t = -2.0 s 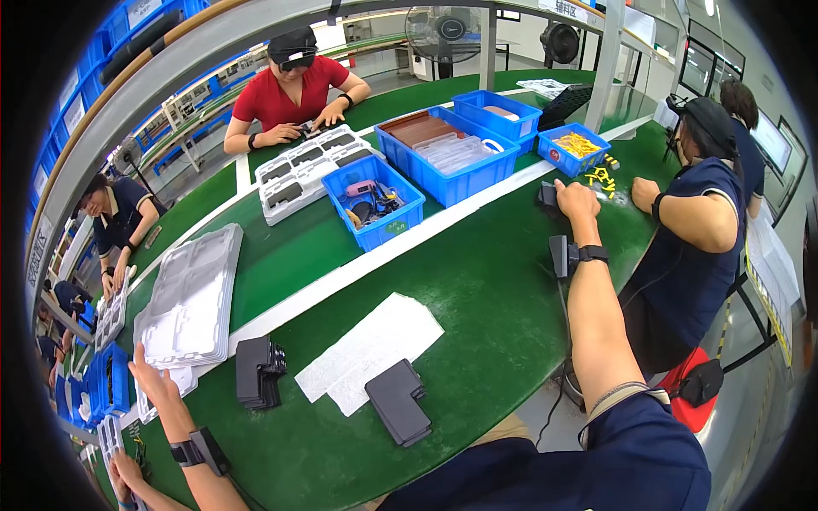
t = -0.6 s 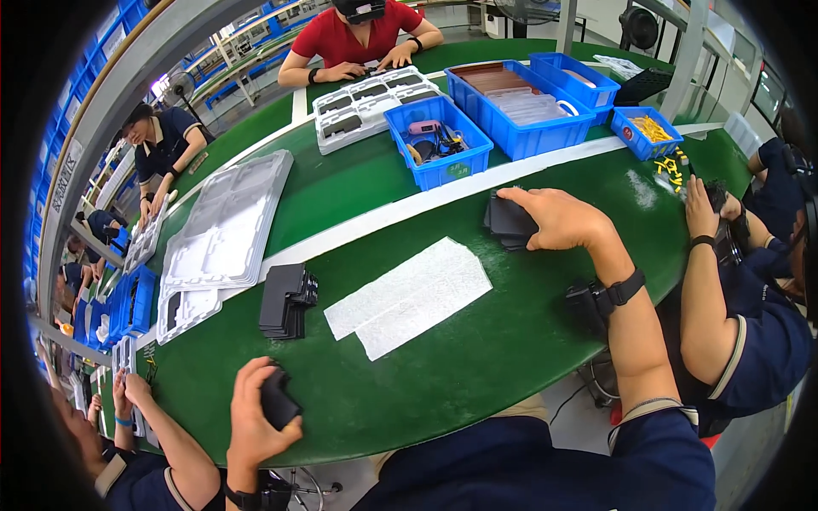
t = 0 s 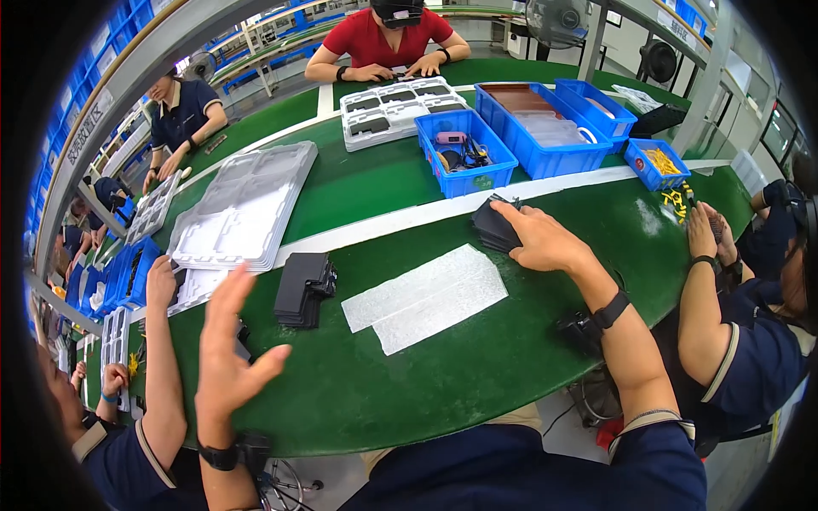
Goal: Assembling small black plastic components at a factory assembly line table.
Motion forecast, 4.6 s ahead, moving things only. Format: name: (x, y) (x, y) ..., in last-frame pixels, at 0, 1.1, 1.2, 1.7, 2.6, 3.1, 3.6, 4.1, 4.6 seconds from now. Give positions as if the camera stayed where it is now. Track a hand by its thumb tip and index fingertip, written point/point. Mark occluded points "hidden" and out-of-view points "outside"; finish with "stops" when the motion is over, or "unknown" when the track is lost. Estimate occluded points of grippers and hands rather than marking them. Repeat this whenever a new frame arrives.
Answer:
black L-shaped plastic part: (496, 222) (425, 271) (419, 285) (431, 289) (436, 293) (426, 289) stops
left hand: (288, 348)/(264, 276) (408, 275)/(405, 258) (408, 276)/(407, 263) (409, 274)/(414, 272) (427, 281)/(428, 279) (418, 277)/(420, 275) (417, 280)/(414, 267) (422, 283)/(419, 269) (415, 292)/(414, 253)
right hand: (524, 250)/(500, 203) (455, 288)/(446, 265) (444, 297)/(440, 276) (449, 267)/(440, 266) (441, 277)/(440, 271) (434, 278)/(430, 268) (435, 274)/(437, 268) (435, 275)/(438, 270) (464, 247)/(476, 234)

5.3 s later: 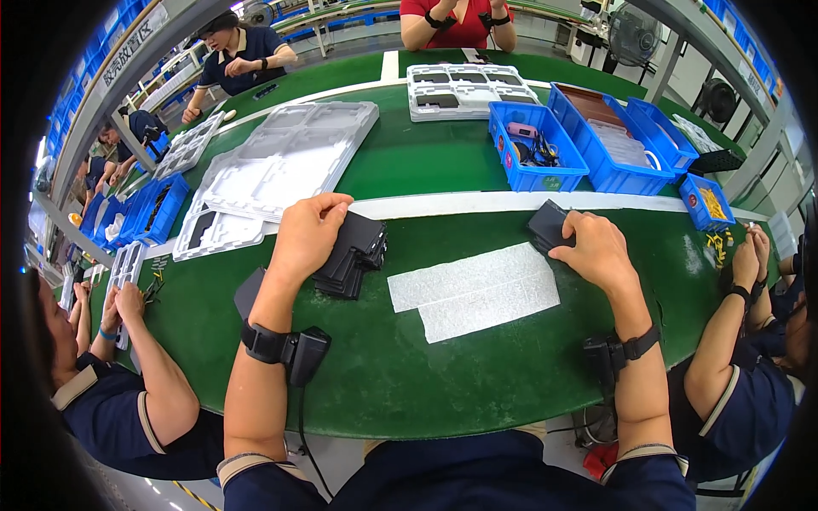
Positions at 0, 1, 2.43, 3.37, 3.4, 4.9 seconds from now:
black L-shaped plastic part: (550, 226) (475, 280) (476, 289) (465, 287) (465, 287) (337, 238)
left hand: (342, 205)/(345, 201) (458, 272)/(457, 264) (471, 280)/(470, 278) (466, 277)/(460, 275) (466, 278)/(460, 275) (353, 196)/(351, 187)
right hand: (556, 256)/(572, 237) (485, 272)/(495, 256) (491, 275)/(496, 275) (479, 281)/(477, 271) (479, 281)/(477, 271) (554, 254)/(568, 238)

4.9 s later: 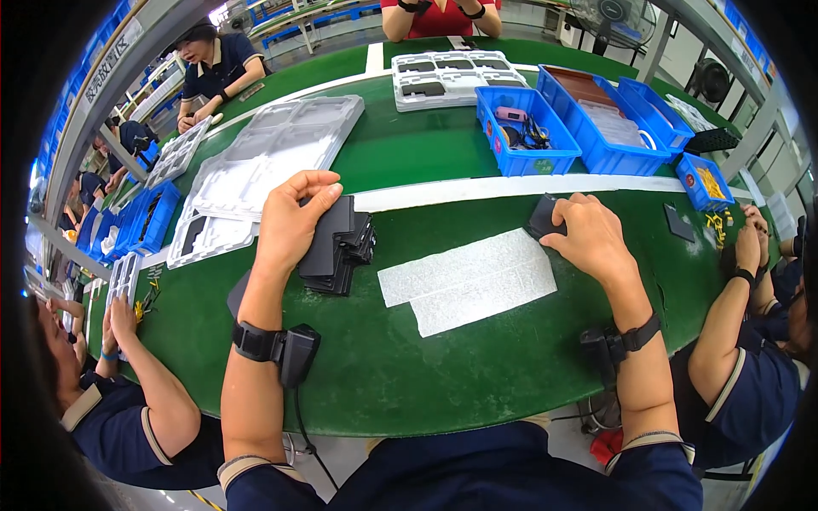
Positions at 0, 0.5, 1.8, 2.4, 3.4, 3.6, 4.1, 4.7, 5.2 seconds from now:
black L-shaped plastic part: (546, 217) (547, 215) (473, 275) (476, 283) (462, 281) (461, 280) (460, 274) (463, 277) (332, 230)
left hand: (340, 190)/(339, 182) (397, 222)/(396, 199) (450, 256)/(457, 255) (465, 273)/(465, 263) (460, 269)/(457, 264) (460, 271)/(458, 266) (455, 268)/(453, 256) (454, 283)/(458, 255) (327, 192)/(331, 177)
right hand: (551, 240)/(564, 223) (554, 241)/(563, 223) (498, 261)/(479, 251) (488, 270)/(493, 265) (473, 269)/(474, 262) (473, 272)/(474, 262) (475, 266)/(480, 259) (489, 249)/(486, 240) (523, 220)/(529, 211)

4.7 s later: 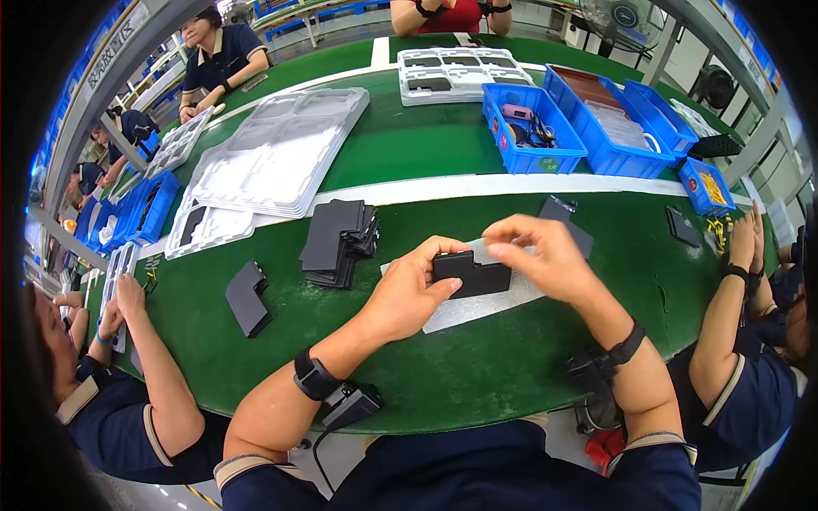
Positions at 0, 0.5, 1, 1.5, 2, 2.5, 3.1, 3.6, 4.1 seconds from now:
black L-shaped plastic part: (468, 273) (336, 223) stops
black L-shaped plastic part: (562, 220) (562, 220) (558, 222) (560, 211) (474, 271) (473, 273) (478, 275) (482, 278) (469, 273)
left hand: (458, 279)/(462, 252) (331, 184)/(336, 168) (333, 189)/(338, 171) (468, 291)/(477, 278) (458, 266)/(456, 249) (452, 258)/(457, 252) (460, 261)/(463, 251) (464, 267)/(463, 269) (457, 261)/(458, 259)
right hand: (494, 246)/(491, 236) (528, 217)/(534, 209) (569, 242)/(588, 223) (568, 236)/(586, 221) (489, 271)/(496, 263) (494, 260)/(481, 252) (493, 260)/(494, 251) (488, 266)/(493, 262) (479, 263)/(478, 253)

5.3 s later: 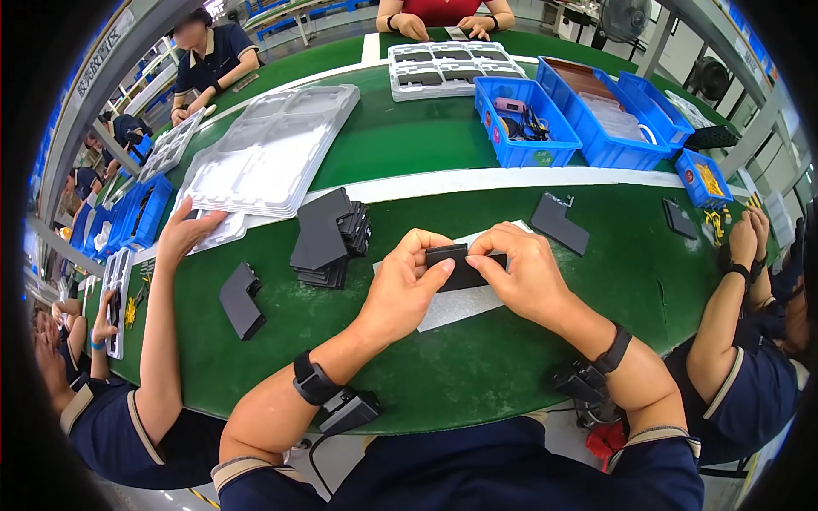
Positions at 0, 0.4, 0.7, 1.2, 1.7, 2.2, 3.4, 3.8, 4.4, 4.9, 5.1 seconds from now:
black L-shaped plastic part: (460, 267) (466, 276) (438, 259) (328, 220) (339, 226) (314, 228) stops
black L-shaped plastic part: (559, 222) (559, 222) (559, 222) (559, 222) (563, 217) (557, 211) (469, 271) (476, 276) (473, 278) (481, 286) (463, 273)
left hand: (451, 262)/(450, 248) (453, 271)/(456, 250) (423, 237)/(416, 186) (345, 204)/(330, 171) (337, 262)/(351, 190) (460, 298)/(470, 263) (441, 250)/(451, 250) (448, 260)/(454, 258) (461, 266)/(460, 267) (461, 270)/(462, 265) (455, 264)/(456, 256)
right hand: (474, 259)/(479, 254) (487, 248)/(490, 244) (541, 215)/(552, 208) (547, 219)/(558, 208) (560, 245)/(573, 218) (559, 224)/(571, 215) (496, 254)/(475, 246) (487, 257)/(484, 253) (484, 263)/(491, 262) (483, 270)/(476, 262) (474, 263)/(472, 256)

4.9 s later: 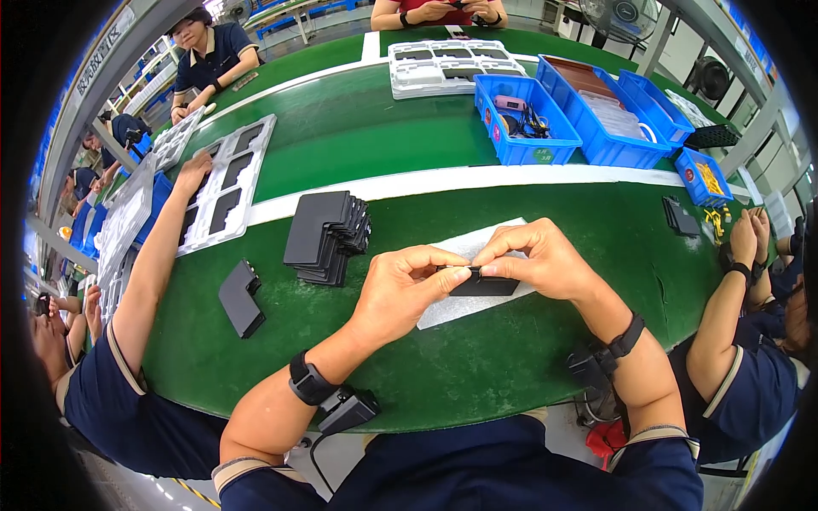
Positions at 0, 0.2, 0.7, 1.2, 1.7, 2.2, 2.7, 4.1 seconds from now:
black L-shaped plastic part: (481, 282) (464, 270) (459, 269) (458, 262) (459, 266) (421, 234) (313, 223) (313, 223)
left hand: (461, 267)/(462, 262) (455, 261)/(456, 254) (453, 259)/(451, 251) (451, 260)/(451, 243) (452, 263)/(453, 245) (404, 217)/(399, 171) (317, 175)/(315, 169) (539, 453)/(540, 449)
right hand: (483, 267)/(476, 259) (474, 260)/(471, 253) (471, 263)/(470, 249) (474, 254)/(477, 246) (474, 255)/(477, 254) (492, 224)/(488, 223) (473, 245)/(474, 241) (419, 357)/(434, 345)

